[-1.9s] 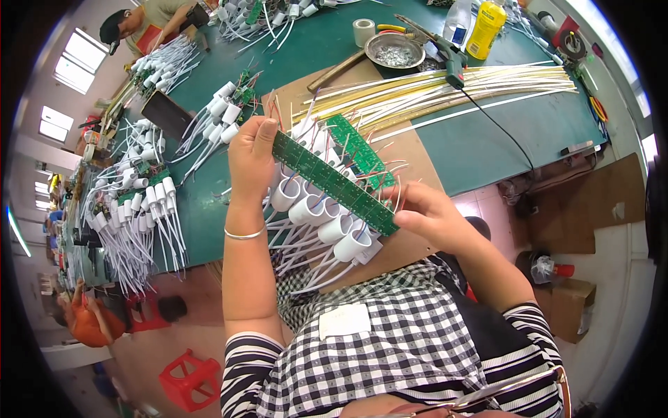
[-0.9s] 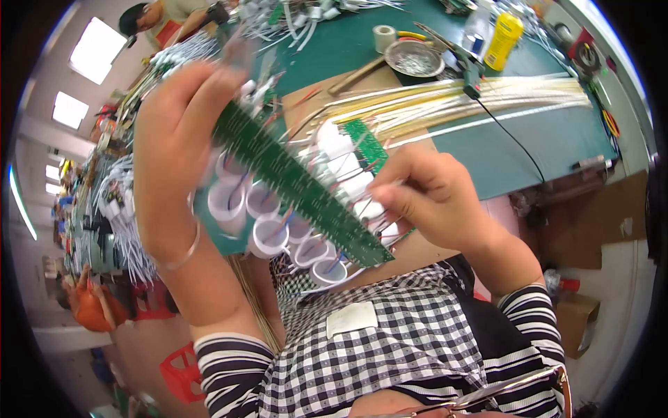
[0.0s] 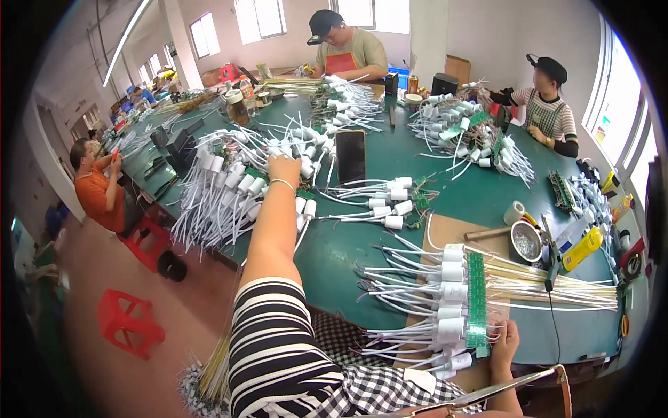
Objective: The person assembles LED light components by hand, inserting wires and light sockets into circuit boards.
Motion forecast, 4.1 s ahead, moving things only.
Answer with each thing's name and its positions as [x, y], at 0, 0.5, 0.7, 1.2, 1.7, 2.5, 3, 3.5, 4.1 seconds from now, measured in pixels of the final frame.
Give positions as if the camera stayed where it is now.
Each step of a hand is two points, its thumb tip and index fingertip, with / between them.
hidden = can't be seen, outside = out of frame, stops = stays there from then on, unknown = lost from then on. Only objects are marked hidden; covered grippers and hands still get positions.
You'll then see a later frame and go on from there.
green circuit board strip with white sockets: [295, 172] [255, 107] [263, 105] [474, 311] [457, 334] [456, 344] [454, 357] [448, 365] [454, 364]
left hand: [289, 172]/[291, 164] [235, 95]/[225, 97] [230, 95]/[216, 91] [456, 364]/[470, 342] [459, 298]/[450, 282] [470, 314]/[462, 302] [454, 335]/[446, 319] [443, 349]/[438, 330] [449, 343]/[446, 327]
right hand: [502, 322]/[496, 328] [505, 319]/[498, 325] [511, 305]/[501, 310] [475, 272]/[456, 262] [521, 275]/[504, 278] [530, 302]/[531, 289] [466, 335]/[466, 326] [459, 357]/[463, 342] [473, 339]/[483, 331]

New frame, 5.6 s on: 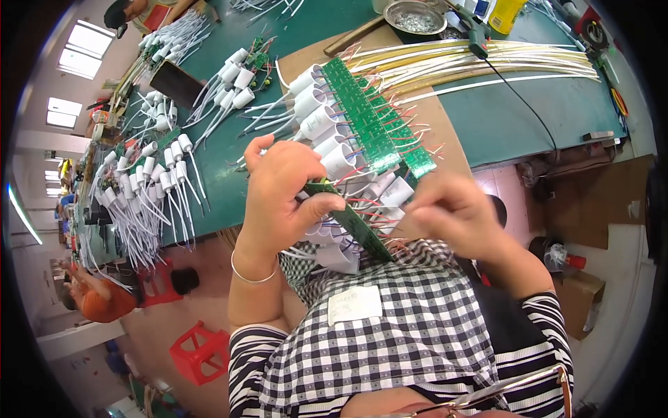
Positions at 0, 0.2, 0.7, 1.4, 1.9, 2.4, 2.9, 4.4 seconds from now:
green circuit board strip with white sockets: [351, 222] [336, 233] [327, 264] [346, 217] [322, 254] [316, 252] [333, 219] [343, 224]
left hand: [348, 206]/[319, 180] [330, 240]/[307, 203] [288, 252]/[288, 257] [327, 194]/[314, 174] [300, 243]/[296, 239] [296, 242]/[288, 232] [317, 216]/[310, 186] [325, 187]/[323, 171]
right hand: [406, 226]/[404, 213] [374, 267]/[366, 225] [389, 264]/[379, 235] [348, 215]/[364, 200] [385, 230]/[377, 213] [357, 276]/[332, 245] [341, 229]/[348, 212] [427, 230]/[425, 219]

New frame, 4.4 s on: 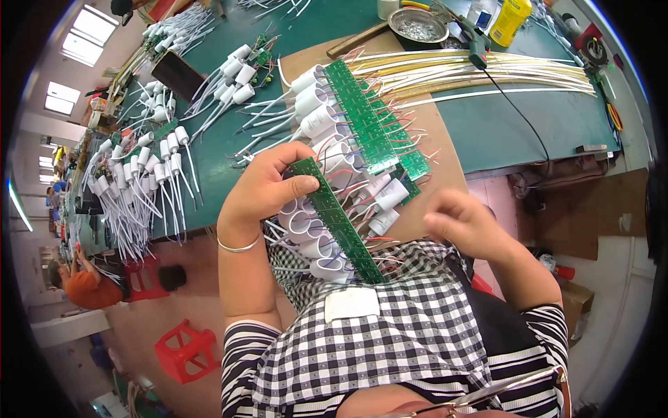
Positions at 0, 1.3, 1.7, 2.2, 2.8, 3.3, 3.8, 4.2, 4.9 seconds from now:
green circuit board strip with white sockets: [336, 222] [325, 236] [326, 234] [329, 234] [337, 230] [331, 233] [335, 230] [296, 219] [318, 200]
left hand: [321, 183]/[319, 168] [294, 212]/[299, 184] [299, 205]/[303, 180] [303, 203]/[307, 181] [310, 192]/[309, 173] [308, 195]/[304, 175] [306, 191]/[303, 179] [229, 190]/[233, 171] [254, 175]/[255, 163]
right hand: [419, 231]/[417, 220] [368, 266]/[360, 258] [369, 269]/[365, 257] [376, 259]/[366, 251] [414, 261]/[398, 238] [419, 239]/[416, 241] [397, 261]/[398, 258] [402, 272]/[376, 222] [384, 207]/[363, 197]

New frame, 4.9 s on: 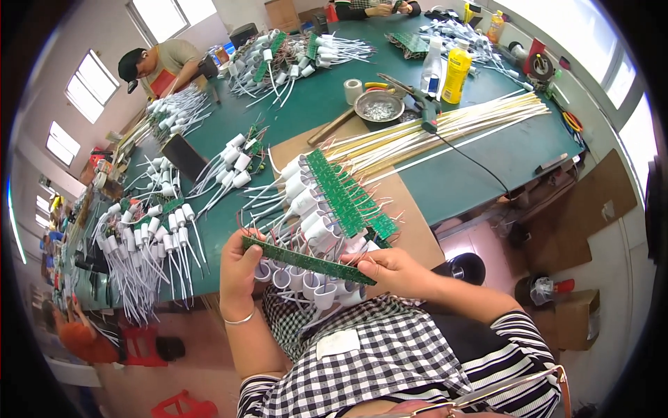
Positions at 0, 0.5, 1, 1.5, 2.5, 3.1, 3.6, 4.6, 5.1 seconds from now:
green circuit board strip with white sockets: [308, 262] [324, 282] [328, 283] [341, 279] [331, 282] [243, 216] [316, 196] [308, 195] [308, 195]
green circuit board strip with white sockets: hidden hidden hidden hidden hidden hidden hidden [139, 210] [110, 290]
left hand: [257, 244]/[256, 235] [288, 254]/[290, 251] [294, 254]/[295, 252] [302, 255]/[303, 252] [308, 257]/[309, 253] [236, 147]/[245, 148] [298, 147]/[293, 135] [139, 221]/[126, 207] [120, 288]/[99, 283]
right hand: [360, 262]/[344, 257] [385, 300]/[399, 295] [382, 317]/[389, 308] [430, 260]/[436, 264] [353, 259]/[352, 247] [413, 181]/[415, 190] [363, 237]/[350, 224] [397, 204]/[380, 166] unknown

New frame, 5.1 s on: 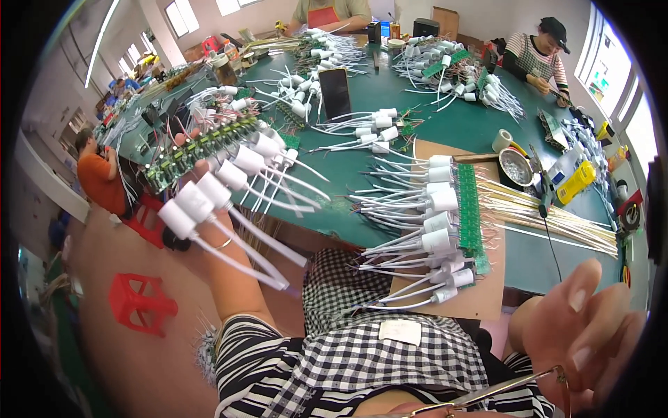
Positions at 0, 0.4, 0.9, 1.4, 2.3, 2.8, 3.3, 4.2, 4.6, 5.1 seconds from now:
green circuit board strip with white sockets: [204, 152] [257, 156] [458, 223] [453, 226] [463, 225] [461, 229] [453, 226] [391, 183] [391, 188] [400, 201]
left hand: [219, 158]/[195, 136] [258, 179]/[242, 133] [451, 243]/[483, 239] [434, 188]/[428, 162] [450, 193]/[447, 180] [443, 196]/[440, 186] [432, 194]/[435, 181] [414, 145]/[411, 145] [415, 149]/[411, 149] [399, 143]/[395, 142]

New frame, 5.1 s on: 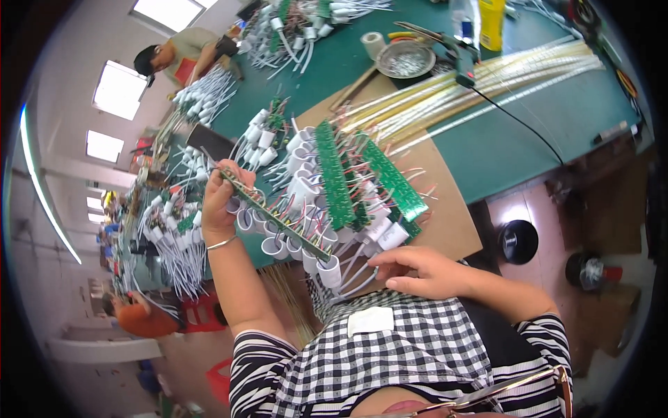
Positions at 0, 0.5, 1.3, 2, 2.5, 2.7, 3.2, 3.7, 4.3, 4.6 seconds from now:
green circuit board strip with white sockets: [277, 216] [261, 174] [257, 167] [216, 183] [222, 170] [225, 160] [226, 160] [204, 158] [267, 121] [262, 130]
short green circuit board piece with white sockets: hidden hidden [294, 165] [309, 169] stops
left hand: [229, 182]/[236, 175] [209, 159]/[216, 155] [223, 160]/[229, 144] [187, 188]/[195, 167] [204, 175]/[206, 160] [209, 165]/[210, 153] [214, 156]/[218, 147] [179, 144]/[191, 136] [255, 120]/[234, 105] [265, 121]/[263, 128]
right hand: [388, 287]/[371, 261] [302, 252]/[290, 197] [291, 169]/[283, 146] [231, 165]/[236, 148] [227, 156]/[234, 150] [231, 152]/[236, 142] [225, 160]/[230, 150] [189, 151]/[195, 149] [239, 98]/[254, 74] [317, 106]/[337, 104]

